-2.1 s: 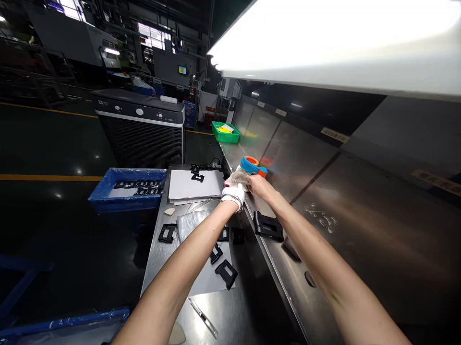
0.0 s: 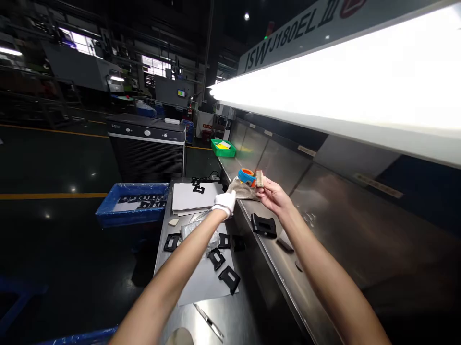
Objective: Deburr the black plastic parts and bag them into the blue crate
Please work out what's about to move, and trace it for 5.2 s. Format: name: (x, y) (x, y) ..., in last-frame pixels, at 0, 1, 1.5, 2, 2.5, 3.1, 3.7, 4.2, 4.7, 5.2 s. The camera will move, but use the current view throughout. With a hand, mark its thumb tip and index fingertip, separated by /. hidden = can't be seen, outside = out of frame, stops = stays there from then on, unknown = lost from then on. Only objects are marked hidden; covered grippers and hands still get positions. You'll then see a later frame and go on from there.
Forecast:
black plastic part: hidden outside outside outside outside outside (189, 344) outside outside outside
beige wedge-shaped pad: (259, 179) outside outside outside outside outside outside outside (219, 338) (228, 325)
clear plastic film scrap: hidden (205, 318) (207, 312) (210, 308) (205, 311) (208, 318) (195, 314) (204, 319) hidden hidden
right hand: (254, 180)/(256, 182) outside outside outside outside/(199, 341) outside outside outside/(209, 341) outside (233, 337)/(223, 332)

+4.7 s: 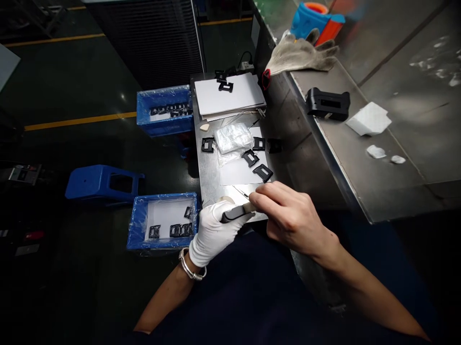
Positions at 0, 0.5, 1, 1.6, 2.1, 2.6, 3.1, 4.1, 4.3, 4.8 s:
black plastic part: (238, 212) (244, 210) (243, 206) (241, 208) (240, 206) (232, 200) (230, 200) (223, 207) stops
beige wedge-shaped pad: (262, 196) (273, 188) (258, 207) (255, 206) (254, 207) (266, 217) (254, 222) (262, 195) (263, 192) (259, 194)
clear plastic film scrap: hidden hidden hidden hidden hidden (246, 184) (244, 180) (237, 190) (234, 197) (250, 185)
left hand: (249, 213)/(240, 220) (253, 213)/(244, 218) (245, 210)/(244, 209) (242, 210)/(242, 217) (243, 209)/(241, 219) (238, 203)/(234, 206) (236, 204)/(233, 204) (231, 209)/(227, 209) (231, 210)/(230, 209) (231, 209)/(227, 205)
right hand: (268, 204)/(250, 203) (277, 196)/(267, 191) (257, 212)/(252, 208) (253, 210)/(249, 208) (251, 208)/(250, 209) (261, 220)/(258, 216) (251, 224)/(250, 222) (260, 194)/(259, 195) (260, 192)/(263, 188) (241, 185)/(244, 189)

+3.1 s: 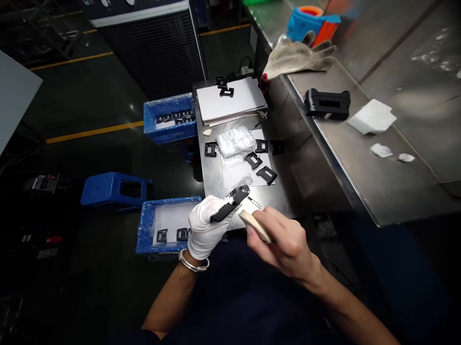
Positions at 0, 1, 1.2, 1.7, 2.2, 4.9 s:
black plastic part: (230, 204) (224, 211) (226, 215) (225, 213) (221, 218) hidden
beige wedge-shaped pad: (255, 225) (266, 197) (267, 195) (264, 196) (260, 198) (260, 198)
clear plastic film scrap: (243, 184) (237, 194) (235, 201) (252, 188) (238, 215) hidden
left hand: (236, 207)/(233, 207) (232, 213)/(228, 213) (232, 213)/(231, 212) (233, 213)/(229, 209) (223, 214)/(219, 214) unknown
right hand: (250, 228)/(249, 226) (263, 197)/(263, 197) (264, 194)/(267, 190) (243, 188)/(246, 192) (231, 219)/(229, 212) (234, 206)/(235, 202)

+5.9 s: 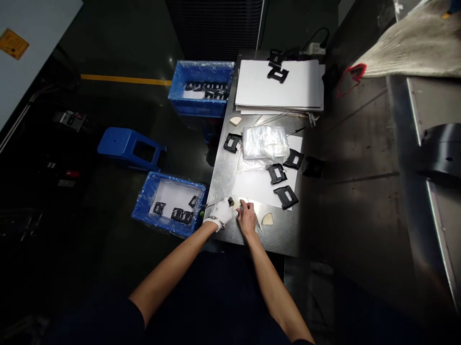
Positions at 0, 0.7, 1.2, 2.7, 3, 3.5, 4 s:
black plastic part: (230, 202) (234, 206) (233, 207) (238, 195) (235, 206) (232, 195) hidden
right hand: (240, 209)/(240, 201) (228, 217)/(240, 202) stops

